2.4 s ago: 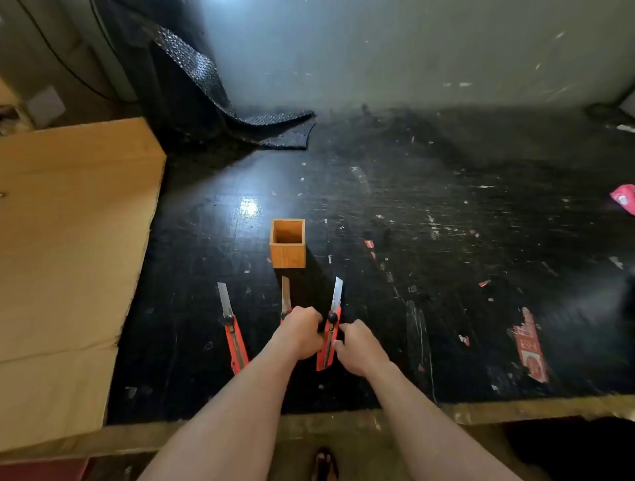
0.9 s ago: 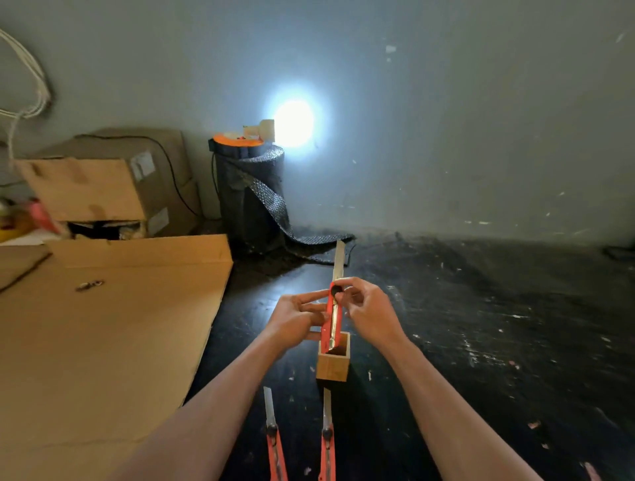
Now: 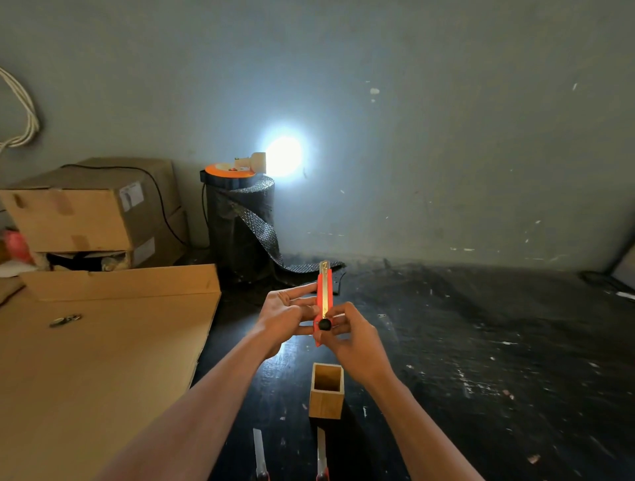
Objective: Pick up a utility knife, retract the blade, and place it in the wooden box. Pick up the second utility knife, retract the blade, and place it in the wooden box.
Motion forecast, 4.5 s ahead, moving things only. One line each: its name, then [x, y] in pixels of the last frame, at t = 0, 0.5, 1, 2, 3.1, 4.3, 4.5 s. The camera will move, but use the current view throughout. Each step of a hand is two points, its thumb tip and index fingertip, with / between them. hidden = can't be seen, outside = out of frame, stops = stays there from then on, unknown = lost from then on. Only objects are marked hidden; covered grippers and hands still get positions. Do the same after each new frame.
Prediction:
orange utility knife: [324, 303] [321, 298] [324, 301] [332, 355] [335, 372] stops
orange utility knife: [322, 471] [322, 471] [322, 471] [322, 471] [322, 471] [330, 467] [329, 414]
left hand: [318, 312]/[322, 288] [315, 308]/[318, 285] [318, 311]/[321, 286] [327, 385]/[314, 354] [318, 398]/[302, 366] [325, 476]/[328, 451] [322, 427]/[325, 399]
right hand: [318, 328]/[325, 314] [321, 327]/[321, 312] [319, 326]/[326, 317] [333, 344]/[333, 343] [345, 372]/[348, 359] outside/[333, 462] [334, 432]/[335, 411]

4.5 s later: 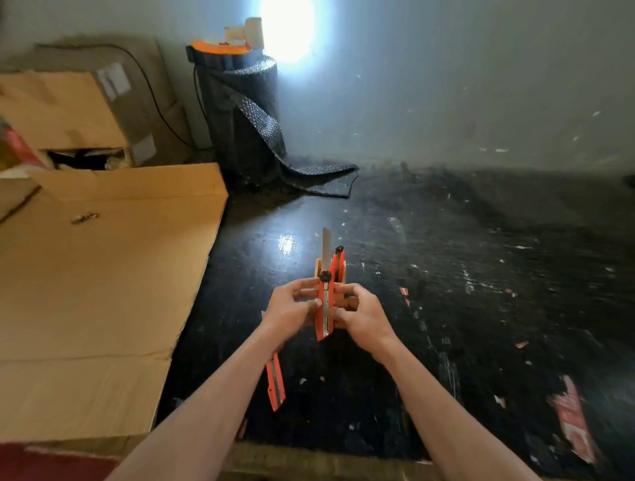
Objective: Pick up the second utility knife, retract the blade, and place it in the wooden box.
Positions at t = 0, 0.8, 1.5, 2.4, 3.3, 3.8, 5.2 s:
orange utility knife: [324, 296] [337, 174] [332, 169] [328, 153] [336, 150] [329, 167] [323, 257]
left hand: [318, 306]/[322, 284] [328, 189]/[337, 158] [321, 180]/[333, 148] [319, 168]/[325, 134] [327, 163]/[331, 133] [321, 180]/[325, 151] [321, 279]/[321, 254]
right hand: [329, 310]/[330, 294] [346, 153]/[340, 139] [334, 168]/[333, 162] [321, 183]/[330, 170] [334, 185]/[332, 165] [326, 195]/[328, 182] [331, 248]/[328, 248]

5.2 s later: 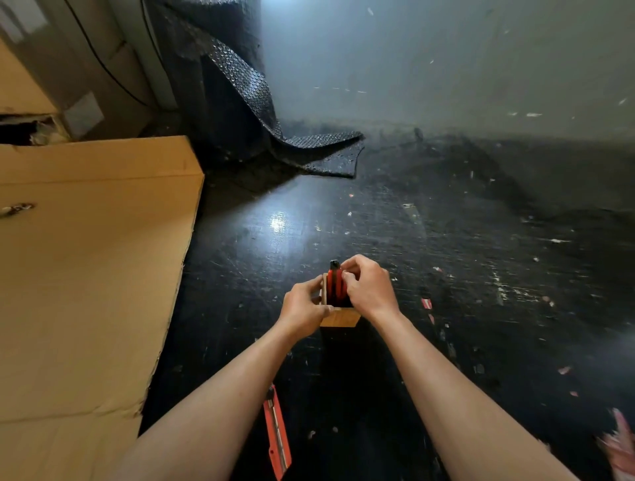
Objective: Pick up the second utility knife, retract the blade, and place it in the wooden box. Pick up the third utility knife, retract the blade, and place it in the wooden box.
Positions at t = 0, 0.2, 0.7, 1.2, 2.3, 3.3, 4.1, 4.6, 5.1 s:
orange utility knife: [334, 282] [337, 282] [349, 291] stops
orange utility knife: [276, 424] [276, 424] [266, 455] [264, 466] [372, 306] [371, 253] [393, 249] [406, 252] [406, 266]
left hand: [332, 309]/[330, 274] [330, 309]/[321, 279] [272, 392]/[271, 372] [268, 446]/[266, 418] [340, 274]/[352, 234] [339, 230]/[355, 186] [347, 222]/[356, 173] [356, 219]/[361, 171] [354, 234]/[363, 184]
right hand: [346, 270]/[341, 268] [347, 272]/[345, 267] [302, 363]/[303, 348] [278, 456]/[277, 432] [363, 249]/[373, 224] [354, 236]/[353, 215] [354, 252]/[368, 224] [359, 254]/[369, 235] [355, 258]/[378, 253]

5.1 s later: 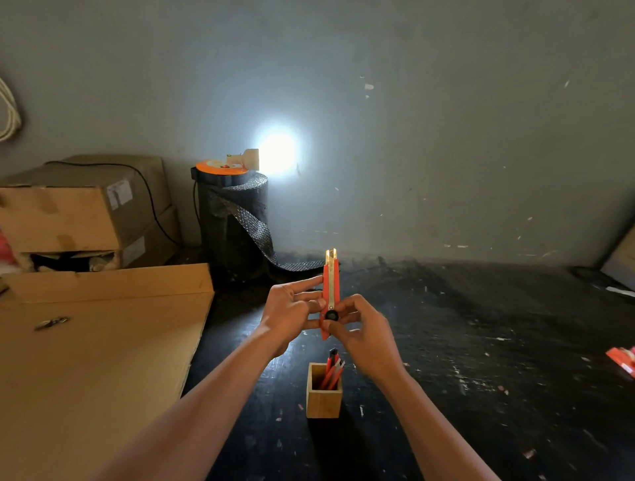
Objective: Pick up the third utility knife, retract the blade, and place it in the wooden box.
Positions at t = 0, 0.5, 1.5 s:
orange utility knife: [330, 293] [330, 315] [321, 369]
left hand: [322, 307]/[326, 280] [321, 329]/[328, 303] [312, 387]/[309, 362]
right hand: [323, 319]/[334, 313] [330, 308]/[335, 291] [326, 358]/[323, 358]

